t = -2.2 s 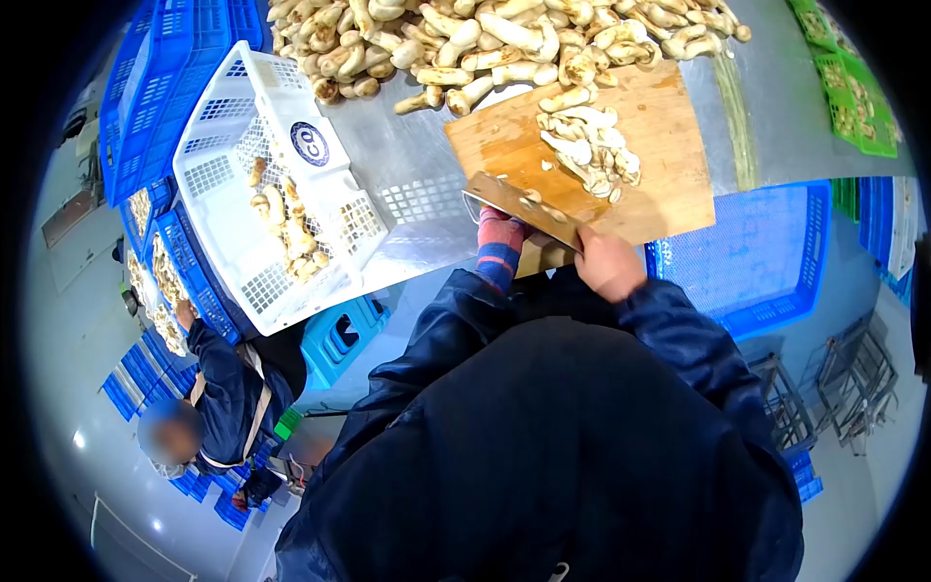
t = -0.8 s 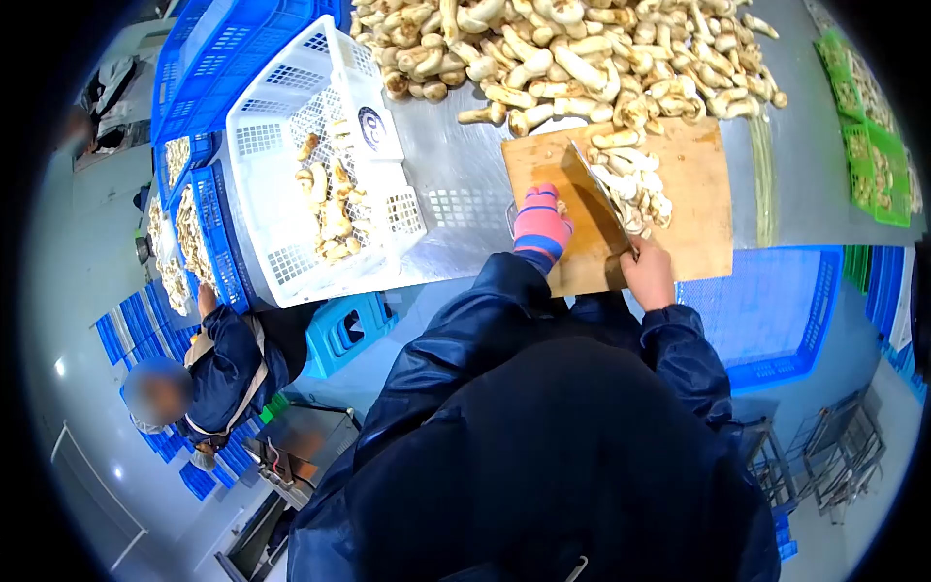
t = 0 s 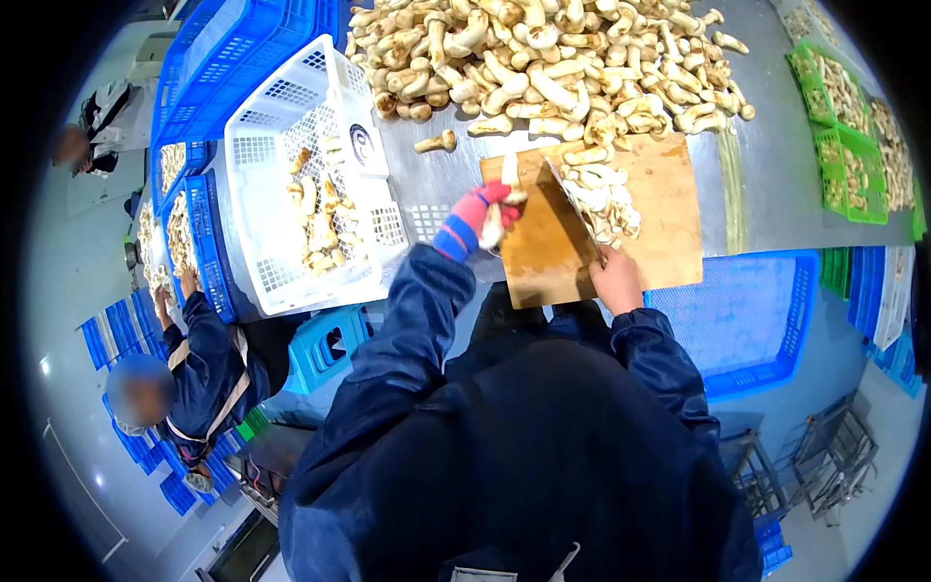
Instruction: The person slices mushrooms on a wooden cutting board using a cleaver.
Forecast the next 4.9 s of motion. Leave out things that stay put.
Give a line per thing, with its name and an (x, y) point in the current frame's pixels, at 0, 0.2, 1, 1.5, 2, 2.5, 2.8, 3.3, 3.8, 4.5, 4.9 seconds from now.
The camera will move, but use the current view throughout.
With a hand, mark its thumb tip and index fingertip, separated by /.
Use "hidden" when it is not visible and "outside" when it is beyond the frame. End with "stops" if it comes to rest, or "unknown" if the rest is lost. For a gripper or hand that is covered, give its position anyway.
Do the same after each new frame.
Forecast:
cleaver with red handle: (576, 211) (566, 226) (545, 267) (546, 253) (566, 282) (554, 216) (543, 240) (576, 222) (574, 225) (583, 245) (556, 228)
white-stemmed mushroom: (511, 178) (535, 224) (520, 234) (520, 231) (524, 239) (526, 240) (516, 249) hidden hidden hidden hidden
small brown-capped mushroom: (436, 143) (436, 143) (436, 143) (436, 143) (436, 143) (436, 143) (436, 143) (436, 143) (460, 185) (534, 239) (539, 235)
left hand: (505, 185)/(514, 188) (533, 233)/(537, 229) (533, 256)/(528, 241) (533, 258)/(525, 243) (530, 260)/(520, 250) (524, 255)/(522, 246) (516, 246)/(512, 239) (372, 161)/(350, 144) (474, 188)/(474, 163) (524, 253)/(529, 233) (530, 251)/(529, 244)
right hand: (596, 261)/(598, 247) (588, 276)/(590, 267) (589, 309)/(598, 303) (586, 298)/(592, 293) (610, 329)/(611, 324) (575, 267)/(577, 268) (572, 285)/(575, 281) (598, 275)/(598, 264) (599, 275)/(599, 264) (612, 289)/(611, 285) (581, 276)/(582, 268)

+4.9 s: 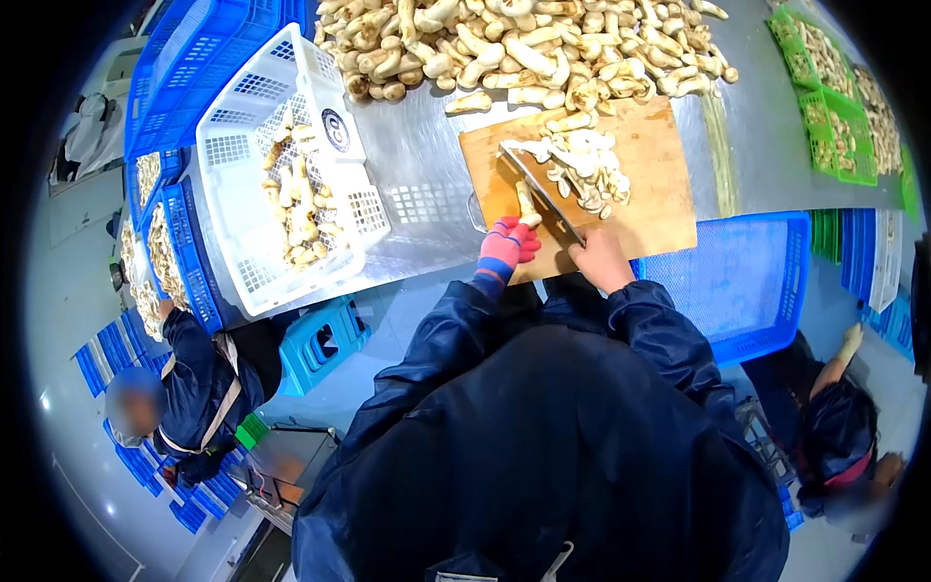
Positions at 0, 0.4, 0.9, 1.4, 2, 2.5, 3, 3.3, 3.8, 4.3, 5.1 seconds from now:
cleaver with red handle: (544, 196) (523, 208) (519, 223) (534, 252) (528, 192) (564, 186) (563, 191) (546, 209) (535, 217) (534, 232) (522, 175)
small brown-capped mushroom: (527, 204) (516, 210) (498, 214) (508, 213) (506, 216) hidden hidden hidden hidden hidden hidden
stubby cream mushroom: (468, 103) (468, 103) (468, 103) (468, 103) (468, 103) (471, 105) (510, 210) (517, 202) (515, 202) (507, 209) (509, 211)
left hand: (518, 223)/(517, 217) (529, 225)/(508, 215) (519, 229)/(507, 220) (500, 225)/(509, 219) (515, 225)/(501, 220) (465, 122)/(456, 107) (499, 205)/(500, 203) (504, 200)/(504, 205) (524, 220)/(511, 212) (520, 218)/(512, 208) (516, 222)/(504, 213)
right hand: (573, 244)/(573, 237) (561, 250)/(561, 243) (561, 267)/(563, 262) (577, 307)/(586, 294) (566, 238)/(567, 235) (587, 235)/(588, 222) (584, 237)/(586, 228) (574, 259)/(575, 250) (572, 264)/(576, 256) (570, 281)/(575, 272) (556, 230)/(557, 232)

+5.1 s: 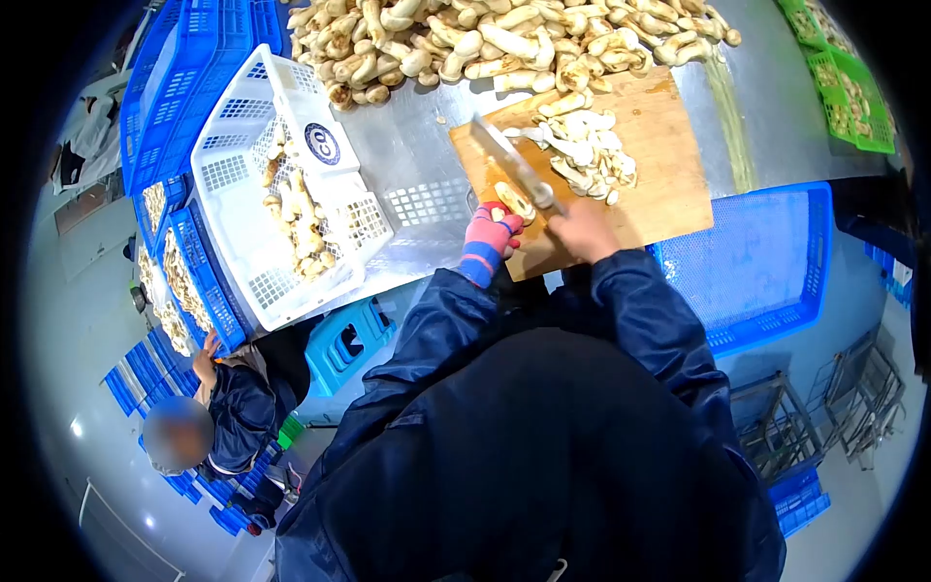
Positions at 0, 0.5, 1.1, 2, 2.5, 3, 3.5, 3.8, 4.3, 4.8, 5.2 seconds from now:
cleaver with red handle: (516, 167) (517, 181) (541, 200) stops
stubby cream mushroom: (512, 202) (520, 221) hidden hidden hidden hidden hidden hidden hidden hidden hidden
left hand: (517, 216)/(505, 207) (524, 242)/(498, 223) (265, 256)/(234, 263) (258, 208)/(231, 210) (259, 222)/(235, 223) (264, 230)/(240, 231) (272, 227)/(248, 228) (282, 207)/(257, 206) (304, 171)/(271, 170) (314, 148)/(281, 144) (328, 135)/(292, 130)
right hand: (557, 223)/(560, 223) (548, 235)/(555, 212) (753, 493)/(759, 457) unknown

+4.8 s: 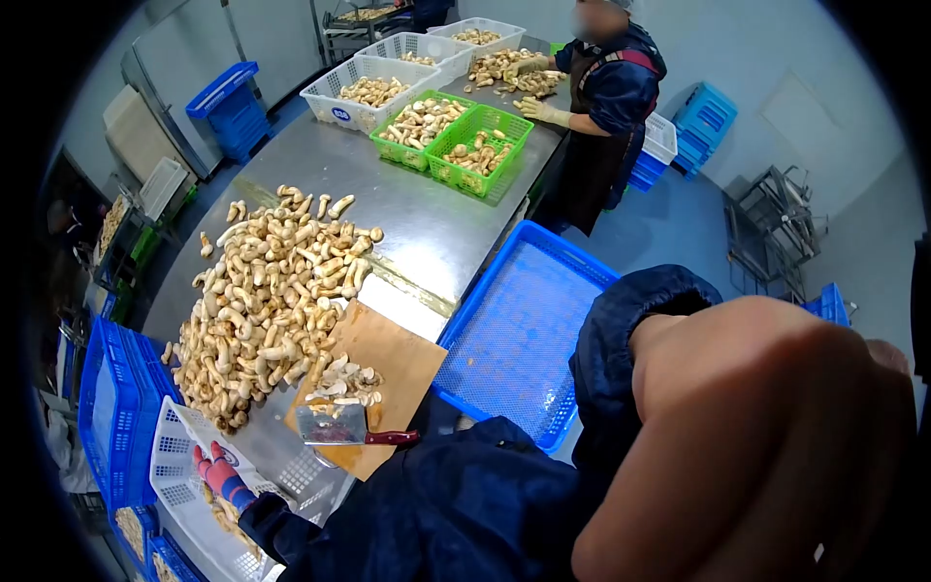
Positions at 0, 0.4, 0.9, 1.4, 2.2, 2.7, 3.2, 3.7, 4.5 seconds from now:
right hand: (786, 500)/(740, 533) (764, 496)/(719, 537) (761, 560)/outside outside outside outside outside outside (777, 551)/outside

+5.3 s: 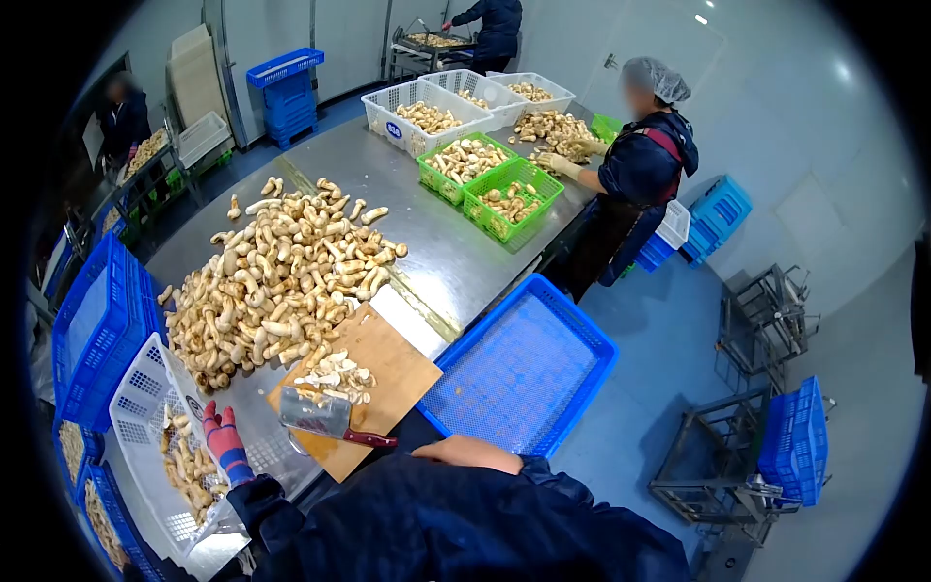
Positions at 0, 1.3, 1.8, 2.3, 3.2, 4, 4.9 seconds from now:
cleaver with red handle: (324, 416) (324, 416) (324, 416) (311, 409) (335, 368) (351, 374) (538, 363)
pile of mushroom slices: (339, 377) (339, 377) (339, 377) (339, 377) hidden (352, 374) (497, 391)
left hand: (226, 411)/(212, 403) (219, 413)/(207, 405) (221, 413)/(209, 404) (227, 461)/(214, 453) (276, 376)/(308, 353) (355, 368)/(339, 351) (329, 354)/(319, 341)
right hand: (432, 464)/(417, 450) (417, 465)/(400, 451) (416, 459)/(401, 450) (361, 437)/(341, 419) (364, 392)/(378, 405) (374, 412)/(381, 421) (528, 401)/(531, 404)

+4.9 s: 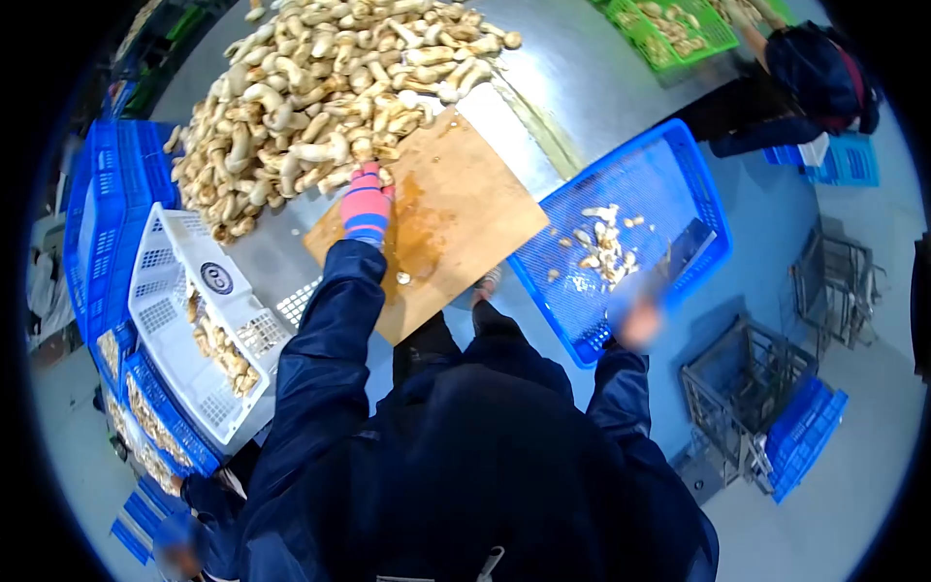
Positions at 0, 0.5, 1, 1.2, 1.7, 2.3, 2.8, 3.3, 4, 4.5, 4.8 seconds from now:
cleaver with red handle: (675, 263) (372, 287) (374, 260) (372, 261) (365, 257) (359, 272) (370, 272) (389, 208) (362, 228) (453, 203) (382, 304)
slender cream mushroom: (381, 175) (293, 273) (373, 257) (360, 253) (372, 250) (369, 246) (374, 248) (371, 249) (369, 244) (339, 266) (317, 284)
mushroom with tapered stem: hidden (375, 178) (375, 178) (375, 178) (375, 178) (375, 178) (375, 178) (375, 178) (375, 178) (384, 167) (291, 241)
left hand: (390, 184)/(375, 165) (286, 291)/(284, 268) (381, 275)/(355, 258) (367, 275)/(346, 261) (381, 264)/(368, 261) (385, 260)/(371, 251) (390, 260)/(376, 257) (373, 254)/(358, 251) (363, 254)/(352, 239) (399, 190)/(392, 163) (287, 255)/(325, 230)
right hand: (642, 295)/(642, 297) (425, 312)/(429, 318) (426, 286)/(427, 272) (418, 292)/(425, 280) (412, 281)/(414, 275) (421, 300)/(426, 292) (429, 311)/(431, 302) (426, 250)/(427, 245) (408, 263)/(412, 260) (483, 261)/(484, 274) (430, 315)/(437, 315)

